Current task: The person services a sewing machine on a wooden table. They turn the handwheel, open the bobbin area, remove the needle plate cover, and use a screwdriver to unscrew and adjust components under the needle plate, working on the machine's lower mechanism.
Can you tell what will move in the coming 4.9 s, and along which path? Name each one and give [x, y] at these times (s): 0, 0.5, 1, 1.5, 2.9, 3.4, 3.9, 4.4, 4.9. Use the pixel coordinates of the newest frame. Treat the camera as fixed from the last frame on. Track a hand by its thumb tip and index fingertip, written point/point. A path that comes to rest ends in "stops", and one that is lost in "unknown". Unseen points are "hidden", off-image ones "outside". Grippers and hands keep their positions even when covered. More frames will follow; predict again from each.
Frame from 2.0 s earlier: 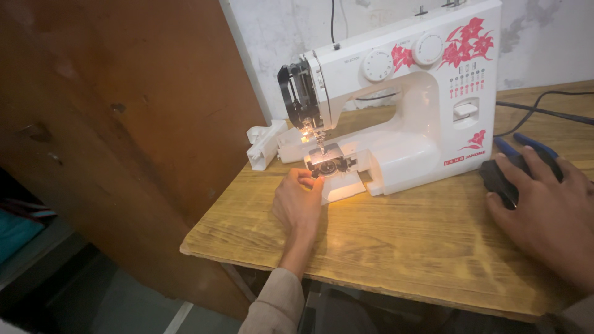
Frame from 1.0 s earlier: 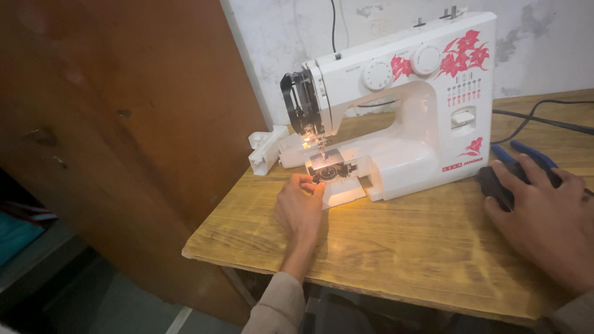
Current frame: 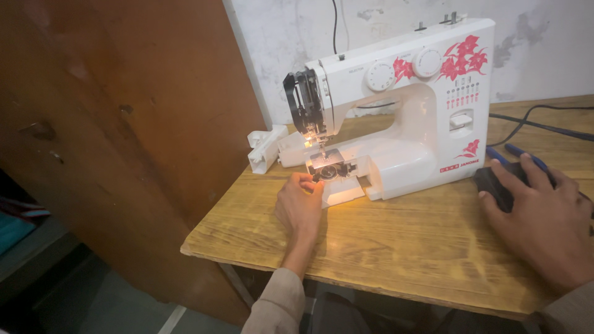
left hand: [321, 183]/[309, 180] [322, 183]/[309, 178] [322, 183]/[310, 179] [322, 182]/[311, 178] [325, 180]/[313, 176] [325, 180]/[313, 176] [334, 180]/[328, 175] [350, 184]/[336, 175] [327, 169]/[331, 173]
right hand: [485, 200]/[500, 164] [483, 199]/[500, 162] [482, 196]/[505, 162] [476, 202]/[504, 162] [478, 205]/[507, 162] [481, 202]/[507, 161] [481, 203]/[508, 160] [481, 204]/[507, 161] [453, 207]/[460, 166]

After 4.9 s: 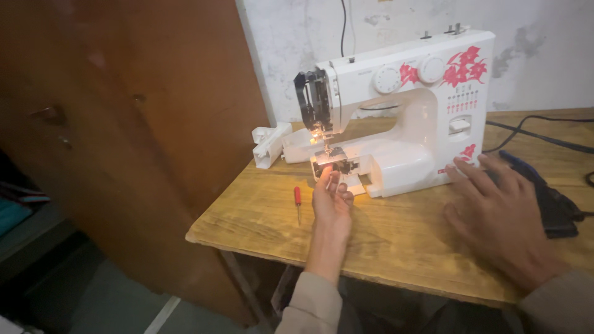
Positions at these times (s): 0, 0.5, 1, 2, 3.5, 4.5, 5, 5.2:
left hand: [327, 168]/[331, 172] [327, 167]/[330, 163] [335, 168]/[340, 166] [337, 174]/[341, 167] [348, 175]/[350, 172] [346, 174]/[336, 162] [346, 171]/[344, 160] [347, 168]/[353, 165]
right hand: [447, 209]/[455, 170] [400, 207]/[395, 179] [355, 180]/[350, 168] [353, 172]/[346, 178] [356, 168]/[345, 172] [352, 162]/[343, 171] [351, 168]/[343, 179] [352, 166]/[343, 177]

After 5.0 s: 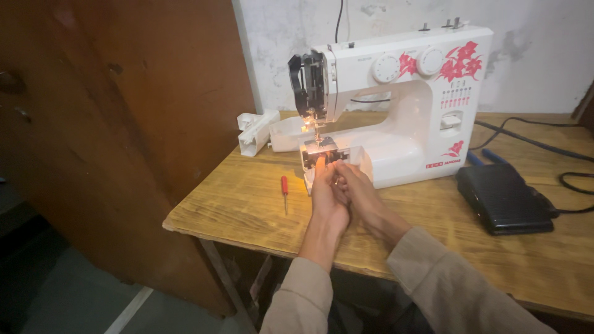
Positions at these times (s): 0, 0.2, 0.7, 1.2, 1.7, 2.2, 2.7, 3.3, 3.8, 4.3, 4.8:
left hand: [332, 163]/[331, 151] [333, 159]/[339, 157] [323, 163]/[331, 157] [314, 153]/[316, 158] [308, 151]/[314, 159] stops
right hand: [338, 160]/[329, 171] [339, 158]/[329, 168] [342, 153]/[331, 157] [343, 157]/[327, 161] [351, 150]/[324, 156] [352, 153]/[320, 151] [362, 147]/[324, 151] stops

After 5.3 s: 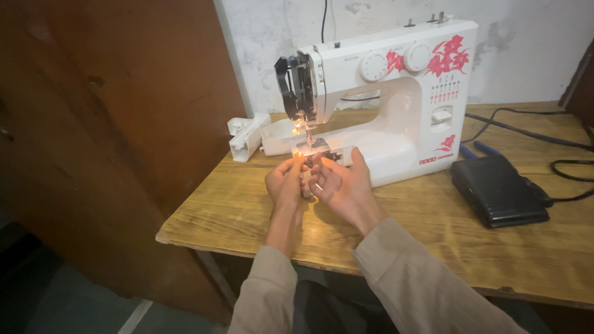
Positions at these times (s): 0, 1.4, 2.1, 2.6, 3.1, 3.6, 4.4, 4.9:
right hand: [355, 142]/[310, 150] [354, 143]/[313, 152] [354, 144]/[312, 153] [357, 142]/[316, 152] [356, 140]/[312, 152] [348, 149]/[319, 160] [451, 185]/[462, 154] [449, 191]/[457, 153]

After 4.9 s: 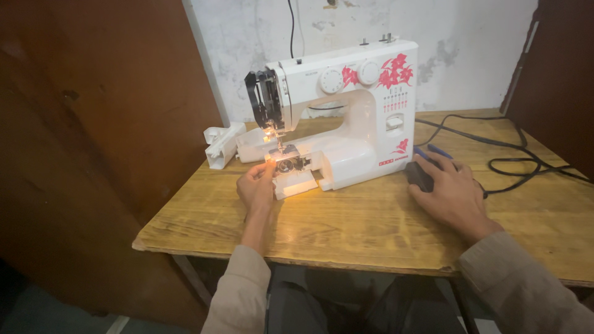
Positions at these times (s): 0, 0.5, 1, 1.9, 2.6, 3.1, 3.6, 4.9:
small red-handled screwdriver: hidden hidden hidden hidden hidden hidden [255, 197] [327, 196]
left hand: [274, 159]/[273, 163] [273, 158]/[273, 163] [274, 158]/[274, 163] [274, 159]/[274, 163] [277, 162]/[274, 163] [261, 167]/[259, 173] [258, 202]/[248, 200] [271, 161]/[256, 156]
right hand: [413, 190]/[419, 156] [413, 190]/[419, 156] [412, 190]/[418, 156] [411, 190]/[419, 156] [408, 180]/[419, 151] [406, 178]/[409, 157] [407, 177]/[406, 161] [326, 198]/[326, 199]

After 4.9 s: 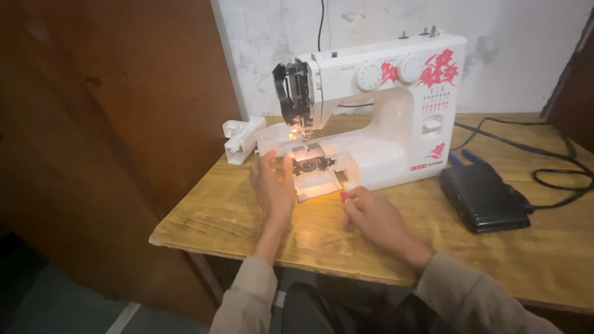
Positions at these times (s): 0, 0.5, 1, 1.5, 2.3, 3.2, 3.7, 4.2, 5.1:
small red-handled screwdriver: [346, 198] [338, 184] [338, 184] [334, 178] [334, 174] [333, 172] [332, 171] [335, 173] [342, 176]
left hand: [290, 158]/[274, 152] [297, 141]/[299, 157] [298, 146]/[299, 158] [301, 147]/[300, 157] [302, 149]/[304, 155] [303, 147]/[310, 152] [304, 143]/[311, 146] [304, 147]/[310, 152] [302, 146]/[307, 153]
right hand: [345, 200]/[345, 201] [339, 191]/[338, 206] [340, 186]/[333, 197] [336, 181]/[337, 187] [337, 184]/[341, 192] [337, 197]/[335, 196] [333, 192]/[336, 193] [336, 180]/[340, 172] [345, 180]/[350, 180]

